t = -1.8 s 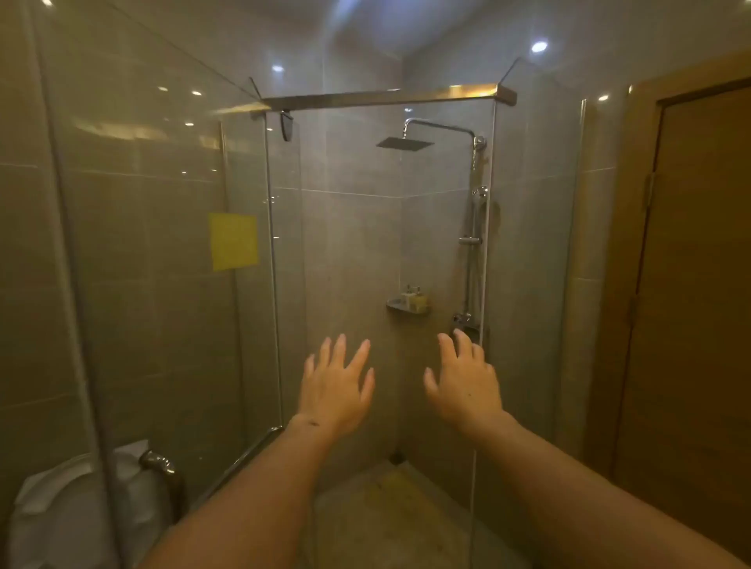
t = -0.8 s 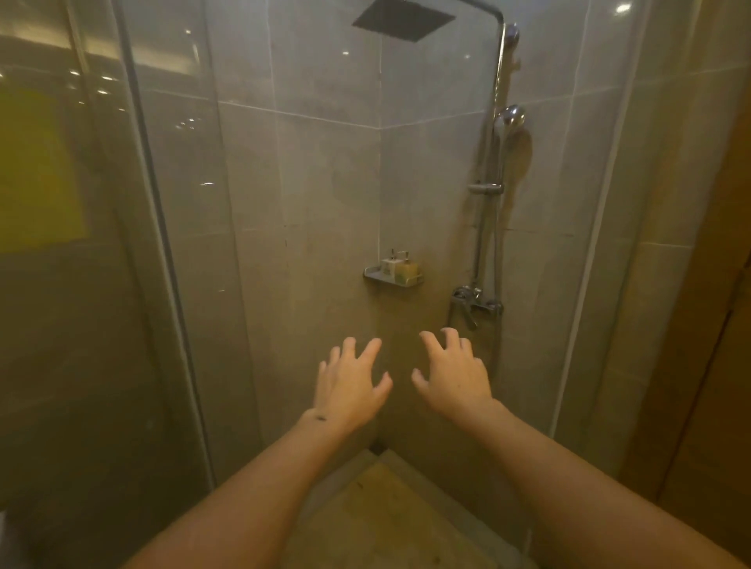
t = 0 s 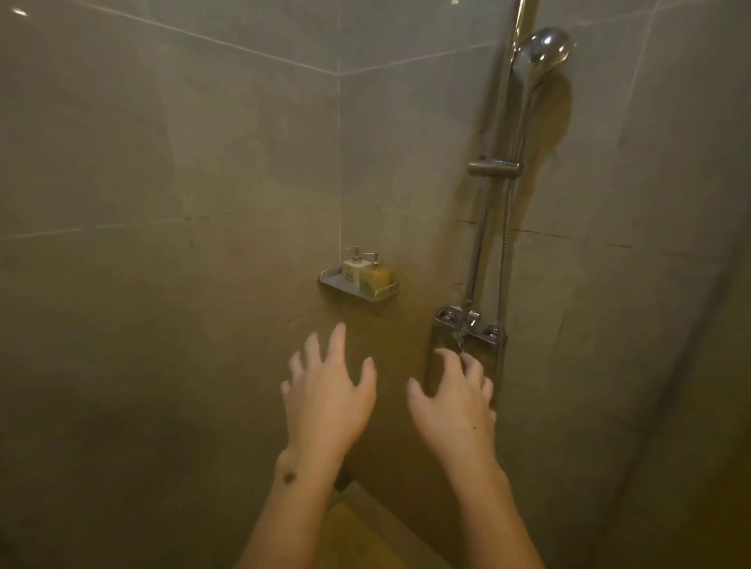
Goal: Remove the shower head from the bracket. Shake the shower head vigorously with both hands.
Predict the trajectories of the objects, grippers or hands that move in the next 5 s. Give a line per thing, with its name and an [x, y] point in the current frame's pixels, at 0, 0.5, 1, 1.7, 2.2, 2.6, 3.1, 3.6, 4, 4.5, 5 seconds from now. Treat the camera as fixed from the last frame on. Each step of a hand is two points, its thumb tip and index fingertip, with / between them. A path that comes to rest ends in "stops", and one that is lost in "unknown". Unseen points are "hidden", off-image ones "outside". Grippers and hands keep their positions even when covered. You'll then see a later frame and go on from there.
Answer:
chrome handheld shower head: [537, 73] [537, 73] [537, 73] [535, 86] [537, 85] [554, 34] [483, 178] [401, 273] [349, 280] [289, 278] [284, 285]
flexible metal shower hose: [503, 299] [503, 299] [503, 299] [503, 299] [503, 299] [510, 263] [494, 364] [414, 461] [401, 477] [362, 474] [358, 487]
left hand: [371, 354]/[341, 316] [430, 249]/[423, 226] [485, 191]/[497, 155] [507, 201]/[504, 154] [501, 206]/[502, 154] [500, 205]/[503, 155] [467, 207]/[482, 204] [414, 293]/[418, 302] [364, 297]/[368, 306] [317, 297]/[313, 308] [321, 319]/[306, 324]
right hand: [412, 375]/[438, 343] [457, 263]/[481, 257] [510, 170]/[533, 175] [514, 143]/[517, 145] [515, 142]/[515, 143] [526, 102]/[524, 104] [471, 226]/[470, 225] [395, 332]/[399, 325] [361, 357]/[365, 361] [306, 357]/[318, 356] [297, 366]/[303, 367]

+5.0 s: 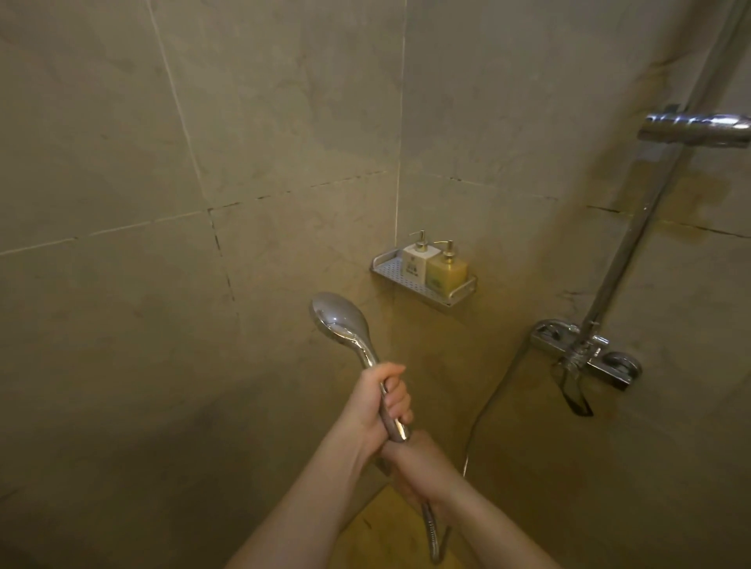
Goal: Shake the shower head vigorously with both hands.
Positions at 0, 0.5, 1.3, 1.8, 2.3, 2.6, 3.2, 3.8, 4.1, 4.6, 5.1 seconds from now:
chrome handheld shower head: [359, 343] [374, 369] [428, 356] [420, 369] [422, 369] [405, 375] [414, 375] [436, 358] [421, 373] [449, 376] [419, 362]
flexible metal shower hose: [438, 554] [503, 490] outside [497, 469] outside outside outside [481, 554] [512, 470] outside [500, 436]
left hand: [404, 372]/[387, 390] [415, 392]/[410, 400] [473, 363]/[449, 399] [440, 378]/[442, 394] [449, 364]/[429, 397] [432, 379]/[426, 393] [444, 373]/[437, 391] [462, 372]/[450, 395] [460, 386]/[454, 403] [481, 378]/[456, 410] [458, 369]/[448, 388]
right hand: [377, 453]/[386, 457] [419, 462]/[412, 472] [444, 468]/[455, 474] [445, 470]/[437, 485] [421, 491]/[464, 494] [437, 488]/[452, 490] [428, 490]/[462, 491] [445, 489]/[463, 491] [460, 474]/[466, 489] [445, 502]/[490, 507] [457, 460]/[465, 476]

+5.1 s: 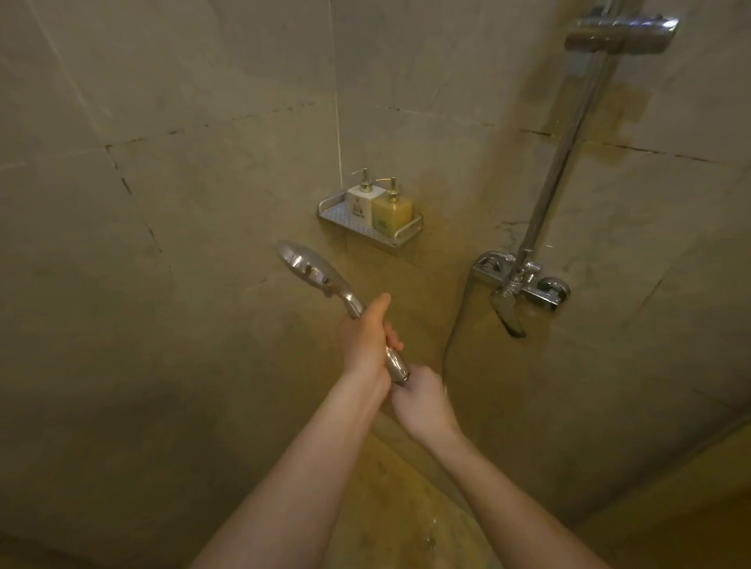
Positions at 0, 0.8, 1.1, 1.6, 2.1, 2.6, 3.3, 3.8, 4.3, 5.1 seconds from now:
chrome handheld shower head: [343, 292] [339, 292] [346, 294] [349, 283] [331, 301] [356, 274] [363, 297] [352, 289] [343, 277] [356, 297]
flexible metal shower hose: [446, 364] [412, 489] [441, 386] [433, 530] [436, 353] outside [456, 493] [444, 555] [432, 518] [427, 518]
left hand: [390, 299]/[380, 318] [376, 306]/[370, 323] [393, 312]/[377, 333] [398, 293]/[373, 327] [380, 306]/[375, 326] [404, 288]/[385, 317] [397, 303]/[392, 332] [384, 275]/[382, 313] [386, 275]/[360, 311] [402, 305]/[387, 326]
right hand: [392, 384]/[398, 397] [389, 393]/[388, 404] [376, 402]/[389, 406] [367, 412]/[402, 407] [390, 385]/[390, 398] [371, 416]/[410, 418] [398, 412]/[406, 423] [369, 445]/[411, 442] [369, 425]/[404, 427] [373, 437]/[412, 431]

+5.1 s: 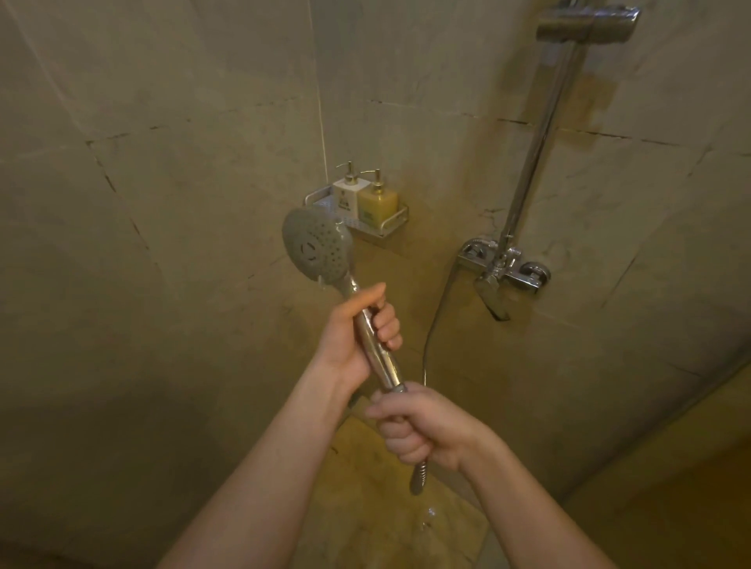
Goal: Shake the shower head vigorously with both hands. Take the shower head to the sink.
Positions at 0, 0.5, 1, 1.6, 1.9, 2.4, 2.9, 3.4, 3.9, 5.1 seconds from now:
chrome handheld shower head: [344, 282] [359, 271] [361, 272] [363, 263] [347, 282] [362, 255] [362, 248] [429, 224] [470, 180] outside
flexible metal shower hose: [418, 485] [426, 487] [448, 457] [415, 475] [436, 332] [422, 502] [422, 437] [491, 439] [444, 343] [574, 153]
left hand: [388, 288]/[375, 308] [401, 283]/[379, 306] [411, 294]/[390, 303] [408, 282]/[388, 305] [389, 287]/[381, 305] [405, 268]/[411, 284] [399, 267]/[376, 288] [432, 228]/[437, 268] [471, 179]/[481, 205] [598, 21]/[588, 29]
right hand: [365, 414]/[402, 406] [376, 395]/[403, 393] [384, 387]/[416, 384] [384, 394]/[411, 390] [404, 376]/[406, 384] [372, 399]/[407, 389] [397, 365]/[425, 369] [455, 310]/[480, 317] [485, 227]/[492, 234] outside

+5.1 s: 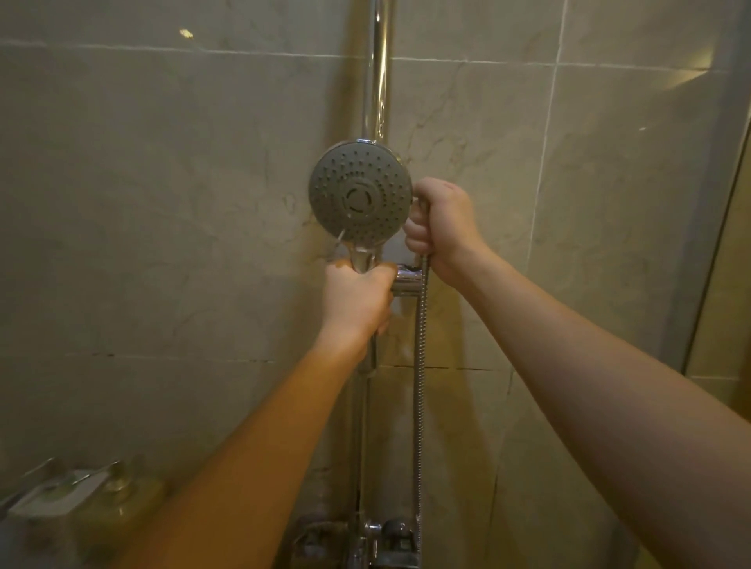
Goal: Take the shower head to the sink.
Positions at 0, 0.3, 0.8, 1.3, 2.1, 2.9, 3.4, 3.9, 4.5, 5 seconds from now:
chrome handheld shower head: [363, 243] [361, 245] [362, 248] [396, 286] outside hidden hidden hidden hidden hidden
flexible metal shower hose: [419, 417] [408, 429] [415, 436] [418, 476] [416, 488] hidden hidden hidden hidden hidden
left hand: [388, 273]/[384, 284] [387, 273]/[379, 275] [388, 266]/[385, 276] [421, 303]/[423, 315] outside unknown
right hand: [411, 196]/[437, 201] [396, 204]/[405, 214] [385, 243]/[391, 263] [404, 272]/[401, 277] outside unknown

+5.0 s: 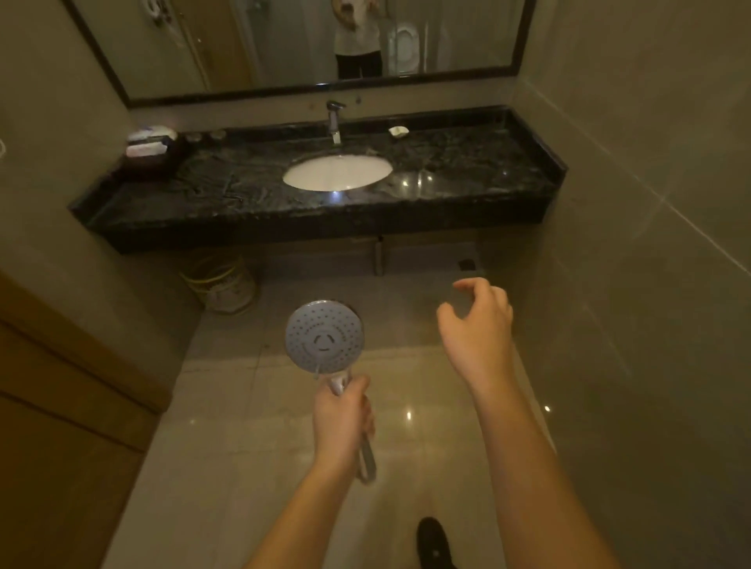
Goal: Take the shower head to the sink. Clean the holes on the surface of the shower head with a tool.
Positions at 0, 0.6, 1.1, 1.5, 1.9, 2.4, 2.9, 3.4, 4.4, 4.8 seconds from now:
chrome handheld shower head: [334, 372] [270, 226] [215, 188] [200, 172] [194, 158] [187, 149] [191, 167] [201, 170] [219, 166] [218, 166]
thin toothbrush: hidden [230, 184] [230, 184] [230, 184] [230, 184] [230, 184] [231, 180] [237, 175] [223, 158] [228, 153]
left hand: [365, 383]/[354, 391] [294, 233]/[288, 235] [233, 195]/[225, 195] [216, 178]/[210, 178] [208, 165]/[201, 162] [200, 155]/[195, 152] [197, 174]/[190, 171] [203, 177]/[198, 174] [215, 171]/[216, 176] [214, 171]/[215, 175]
right hand: [449, 300]/[456, 280] [340, 211]/[341, 195] [268, 182]/[269, 167] [244, 165]/[245, 155] [234, 156]/[235, 151] [232, 167]/[235, 168] [220, 177]/[231, 180] [232, 175]/[232, 175] [221, 152]/[215, 143] [227, 149]/[223, 139]

